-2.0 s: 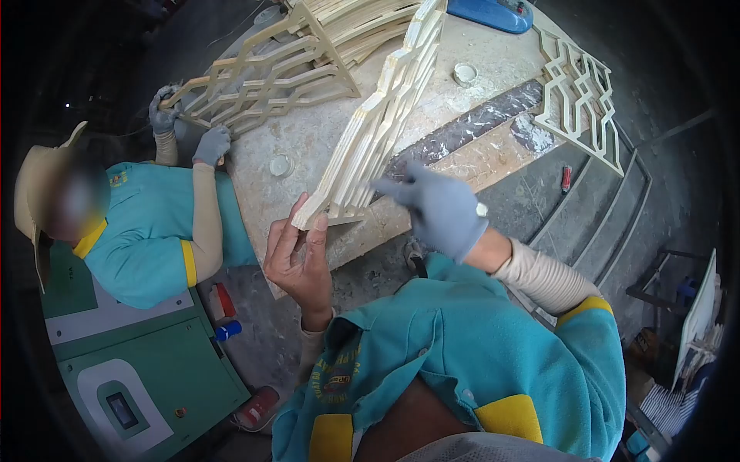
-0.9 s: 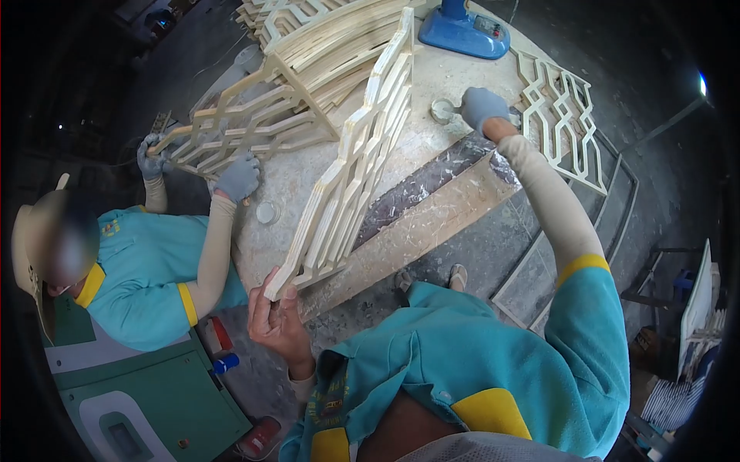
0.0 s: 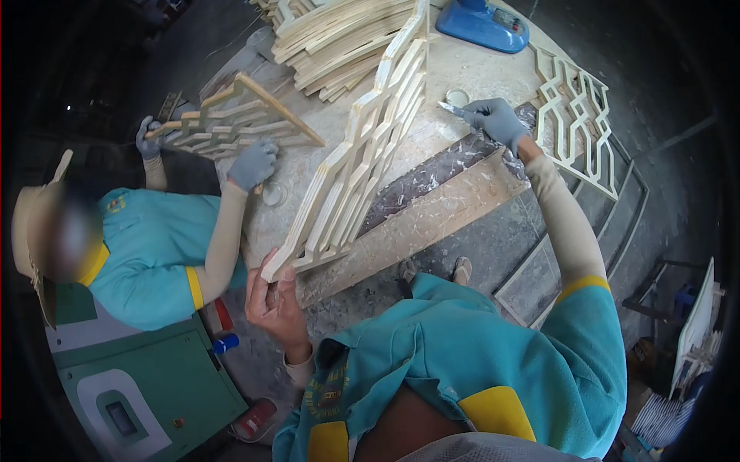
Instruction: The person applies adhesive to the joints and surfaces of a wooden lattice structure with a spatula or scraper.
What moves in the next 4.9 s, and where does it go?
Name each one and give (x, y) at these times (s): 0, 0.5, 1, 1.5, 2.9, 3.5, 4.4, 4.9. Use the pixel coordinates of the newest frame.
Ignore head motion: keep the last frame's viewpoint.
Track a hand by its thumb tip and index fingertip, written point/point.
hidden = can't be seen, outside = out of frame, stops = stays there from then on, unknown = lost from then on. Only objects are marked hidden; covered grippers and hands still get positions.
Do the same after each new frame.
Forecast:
wooden lattice panel: (365, 156) (370, 161) (370, 167) (371, 165) (373, 169) (378, 164) (385, 167) (381, 162)
small spatula with pale handle: (450, 109) (373, 181) (374, 181) (373, 189) (380, 202) (378, 179) (384, 188) (389, 178)
left hand: (287, 267)/(272, 250) (298, 277)/(284, 259) (309, 279)/(290, 260) (311, 280)/(293, 261) (318, 277)/(296, 256) (316, 278)/(298, 258) (327, 285)/(307, 262) (324, 280)/(302, 261)
right hand: (466, 118)/(462, 114) (423, 190)/(387, 179) (424, 191)/(384, 181) (418, 199)/(382, 189) (380, 222)/(381, 203) (402, 205)/(385, 181) (423, 195)/(389, 190) (420, 192)/(393, 180)

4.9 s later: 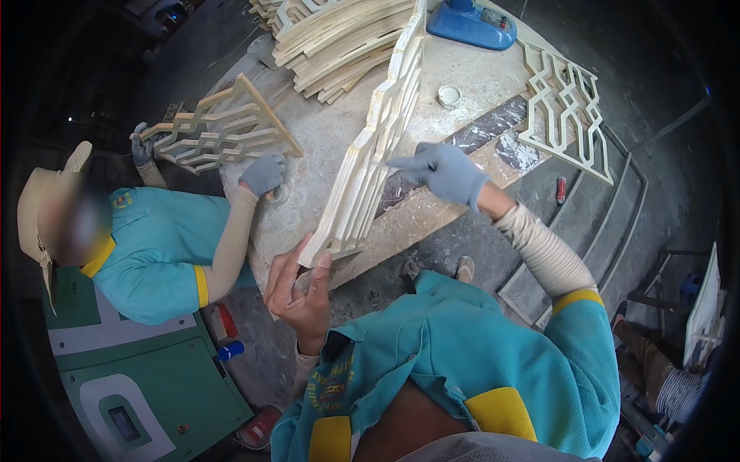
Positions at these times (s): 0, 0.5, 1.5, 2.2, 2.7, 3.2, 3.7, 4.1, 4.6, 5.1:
small spatula with pale handle: (386, 163) (364, 183) (381, 196) (378, 208) (385, 187) (387, 179) (374, 226) (373, 228) (374, 214) (387, 181)
left hand: (325, 255)/(304, 235) (289, 238)/(278, 224) (323, 230)/(303, 208) (336, 236)/(314, 214) (340, 237)/(320, 215) (338, 237)/(318, 214) (336, 233)/(315, 210) (338, 237)/(318, 213) (340, 237)/(323, 215) (345, 236)/(323, 212)
right hand: (416, 175)/(390, 164) (375, 212)/(369, 188) (418, 212)/(392, 193) (420, 215)/(387, 200) (419, 207)/(384, 191) (424, 193)/(391, 177) (415, 233)/(380, 219) (412, 234)/(377, 222) (412, 233)/(379, 216) (421, 200)/(392, 183)

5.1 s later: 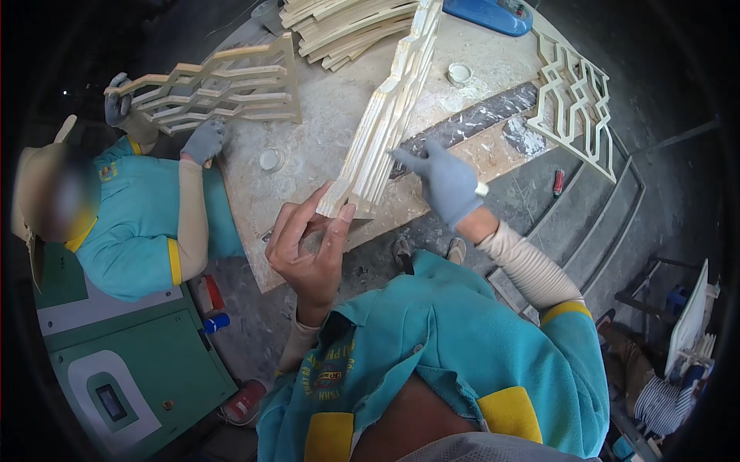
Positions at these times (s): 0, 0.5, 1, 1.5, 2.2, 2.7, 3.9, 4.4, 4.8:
wooden lattice panel: (390, 113) (380, 109) (374, 109) (367, 113) (366, 114) (378, 111) (385, 106) stops
small spatula with pale handle: (392, 152) (373, 193) (368, 208) (373, 206) (382, 159) (381, 175) (387, 182) (405, 160) (385, 169)
left hand: (347, 207)/(324, 180) (329, 202)/(306, 176) (323, 203)/(300, 177) (305, 198)/(287, 175) (299, 198)/(280, 175) (323, 198)/(303, 172) (329, 198)/(309, 171) stops
right hand: (427, 175)/(398, 154) (416, 203)/(376, 190) (415, 214)/(377, 201) (410, 210)/(384, 201) (412, 184)/(387, 160) (418, 191)/(386, 172) (418, 193)/(398, 179) (427, 183)/(412, 165) (421, 186)/(389, 164)

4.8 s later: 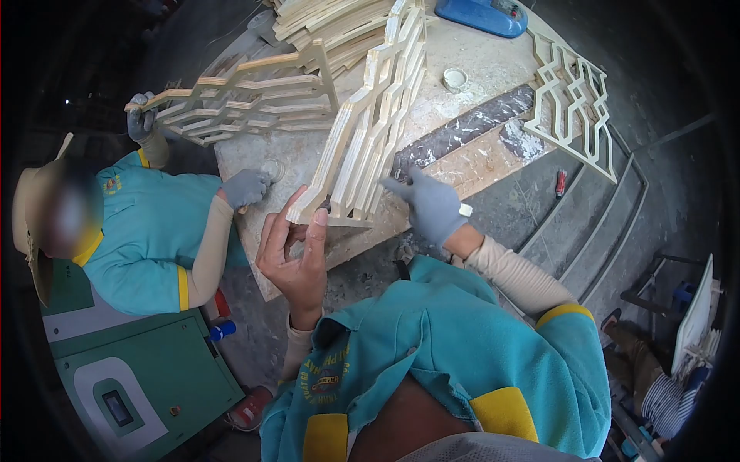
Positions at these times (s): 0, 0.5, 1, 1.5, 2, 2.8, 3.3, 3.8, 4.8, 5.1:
wooden lattice panel: (375, 120) (385, 102) (397, 88) (389, 92) (385, 99) (383, 105) (380, 96) (379, 99) (380, 109) (382, 108)
small spatula with pale handle: (380, 181) (462, 108) (457, 100) (451, 93) (386, 167) (381, 176) (382, 170) (391, 146) (384, 187) (400, 168)
left hand: (319, 211)/(300, 186) (325, 202)/(306, 172) (333, 177)/(315, 152) (325, 175)/(310, 150) (327, 175)/(308, 150) (320, 182)/(300, 156) (320, 185)/(299, 159) (324, 193)/(304, 164) (322, 186)/(303, 162) (320, 182)/(300, 157)
right hand: (417, 197)/(384, 176) (478, 123)/(464, 109) (468, 73)/(469, 73) (470, 100)/(467, 98) (420, 162)/(390, 163) (418, 164)/(384, 175) (414, 165)/(388, 171) (426, 159)/(399, 149) (416, 191)/(394, 183) (430, 184)/(410, 170)

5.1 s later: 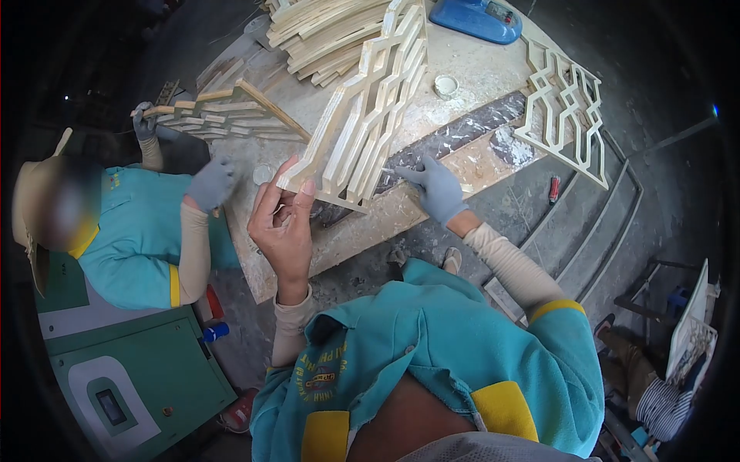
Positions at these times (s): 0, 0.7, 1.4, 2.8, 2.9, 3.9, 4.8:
wooden lattice panel: (370, 111) (369, 111) (368, 113) (362, 112) (359, 113) (350, 119) (353, 121)
small spatula with pale handle: (390, 171) (387, 161) (382, 168) (385, 168) (386, 175) (372, 180) (374, 191)
left hand: (309, 181)/(291, 156) (313, 185)/(295, 158) (313, 187)/(296, 163) (306, 184)/(290, 161) (302, 183)/(286, 160) (289, 183)/(273, 161) (305, 184)/(287, 160)
right hand: (420, 187)/(399, 172) (408, 181)/(391, 162) (405, 185)/(386, 171) (409, 183)/(393, 168) (407, 189)/(395, 174) (397, 201)/(375, 180) (397, 207)/(378, 187)

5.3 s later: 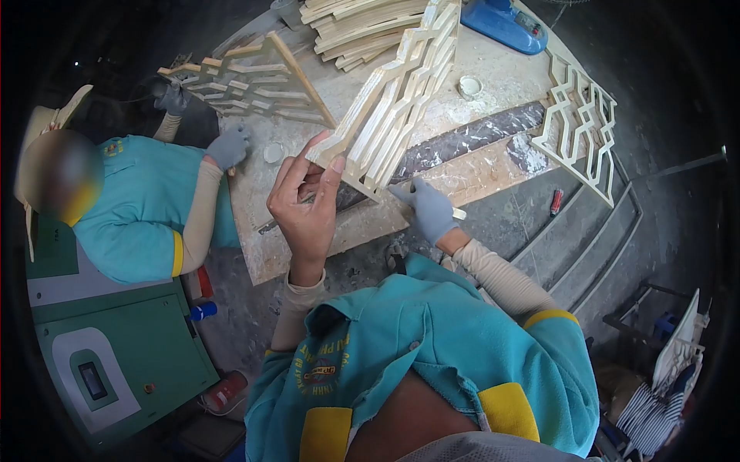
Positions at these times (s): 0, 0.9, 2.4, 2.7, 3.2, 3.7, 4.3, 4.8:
wooden lattice panel: (393, 104) (433, 122) (463, 136) (465, 137) (474, 144) (434, 116) (418, 91) (433, 85)
small spatula with pale handle: (387, 187) (445, 196) (451, 200) (443, 200) (445, 218) (430, 191) (391, 178) (415, 181)
left hand: (339, 162)/(323, 134) (385, 179)/(365, 150) (427, 213)/(409, 173) (426, 221)/(410, 183) (425, 227)/(402, 193) (365, 197)/(346, 165) (357, 179)/(342, 146) (363, 173)/(339, 150)
right hand: (413, 205)/(394, 188) (451, 220)/(450, 202) (476, 215)/(453, 201) (470, 211)/(446, 197) (475, 219)/(451, 211) (479, 207)/(444, 191) (432, 192)/(399, 175) (450, 186)/(425, 179)

